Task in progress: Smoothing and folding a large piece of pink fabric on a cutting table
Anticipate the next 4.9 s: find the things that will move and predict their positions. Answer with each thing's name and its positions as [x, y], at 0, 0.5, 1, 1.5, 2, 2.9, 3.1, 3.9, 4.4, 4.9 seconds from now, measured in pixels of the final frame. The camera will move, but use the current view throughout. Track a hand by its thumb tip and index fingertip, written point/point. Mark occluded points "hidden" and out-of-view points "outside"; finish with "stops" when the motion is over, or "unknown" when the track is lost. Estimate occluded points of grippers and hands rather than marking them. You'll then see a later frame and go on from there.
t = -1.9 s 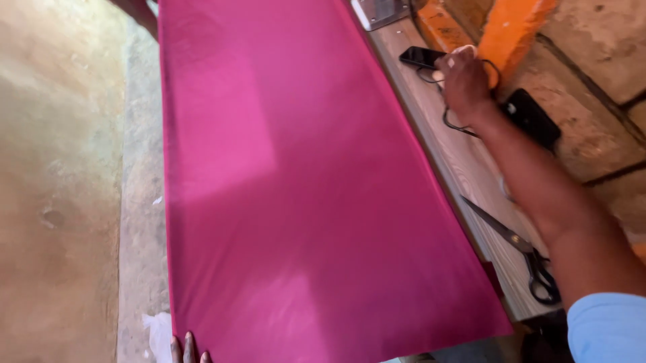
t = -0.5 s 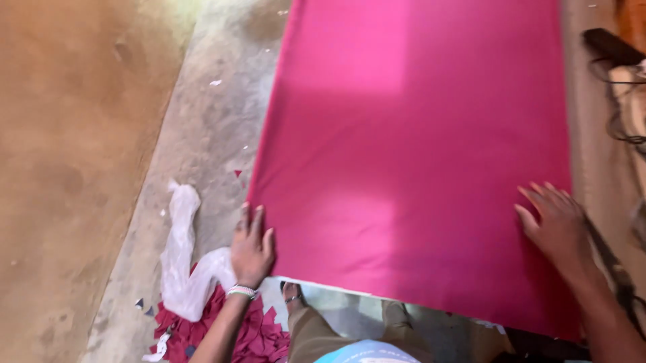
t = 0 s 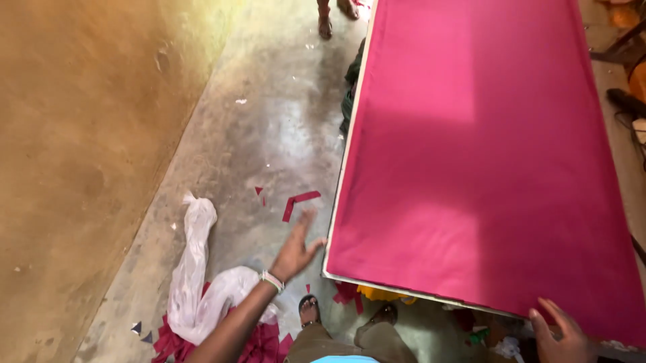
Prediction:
pink fabric sheet: hidden [396, 156] [303, 150] [333, 182] [250, 193] [287, 123] [297, 129] [309, 128] [314, 156] [269, 165]
left hand: [325, 233]/[313, 204] [369, 112]/[373, 82] [304, 274]/[310, 246] [292, 224]/[294, 228] [74, 229]/[84, 222] [301, 258]/[300, 256] [287, 244]/[284, 240] [313, 249]/[311, 253] [303, 266]/[297, 265] [194, 255]/[200, 247]
right hand: [538, 310]/[546, 300] [504, 128]/[473, 113] [319, 239]/[322, 226] [365, 226]/[384, 217] [383, 319]/[378, 307] [287, 285]/[301, 287] [301, 270]/[313, 272] [344, 297]/[341, 294] [359, 304]/[356, 294] [355, 293]/[363, 277]

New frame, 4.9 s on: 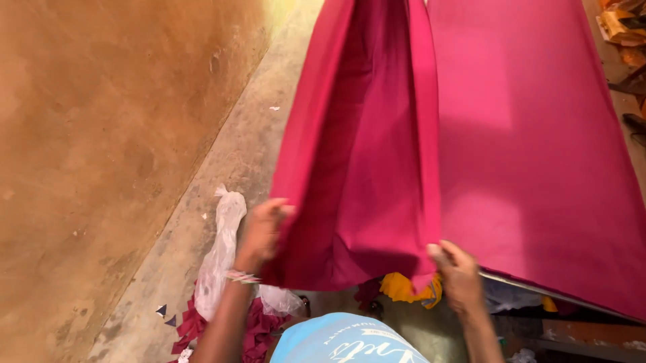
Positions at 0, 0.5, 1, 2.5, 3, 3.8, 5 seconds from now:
pink fabric sheet: [363, 136] [339, 127] [337, 132] [351, 97] [347, 134] [351, 137] [224, 36]
left hand: [289, 209]/[291, 204] [334, 232]/[338, 227] [304, 225]/[305, 221] [338, 217]/[338, 216] [330, 219]/[332, 214] [313, 210]/[317, 217] unknown
right hand: [431, 248]/[433, 240] [348, 252]/[350, 251] [362, 247]/[363, 245] [343, 227]/[345, 225] [336, 230]/[335, 228] [340, 243]/[339, 234] [356, 243]/[359, 238]

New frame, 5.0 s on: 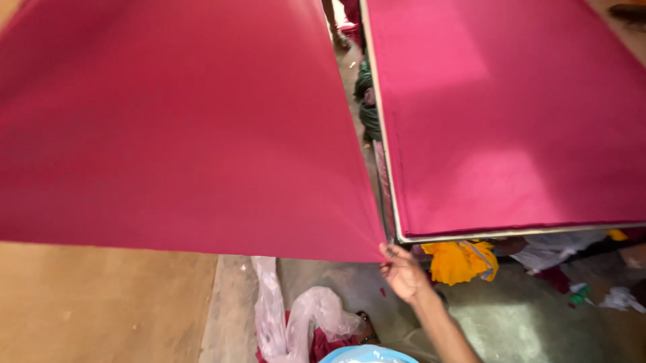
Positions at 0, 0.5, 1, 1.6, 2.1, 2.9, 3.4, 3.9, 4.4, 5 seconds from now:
pink fabric sheet: [192, 116] [387, 105] [487, 76] [519, 77] [514, 86] [523, 114] [521, 130] [518, 111] [522, 100] [521, 89]
right hand: [382, 250]/[385, 244] [559, 187]/[561, 188] outside outside outside outside outside outside outside outside

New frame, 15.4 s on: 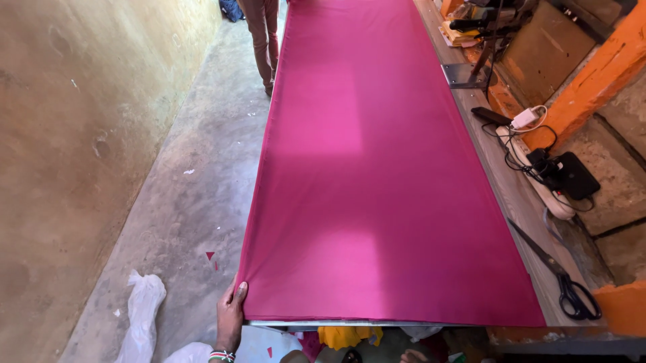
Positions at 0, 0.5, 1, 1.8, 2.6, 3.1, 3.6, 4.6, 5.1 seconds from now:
pink fabric sheet: hidden [254, 31] [254, 31] [156, 192] [177, 212] [157, 226] [120, 215] [148, 214] [101, 240]
left hand: [245, 284]/[241, 273] [241, 283]/[235, 271] [219, 295]/[224, 283] [130, 314]/[151, 291] [113, 344]/[109, 331] [106, 340]/[105, 325] [81, 362]/[89, 347] [123, 342]/[120, 333] [39, 354]/[78, 339]

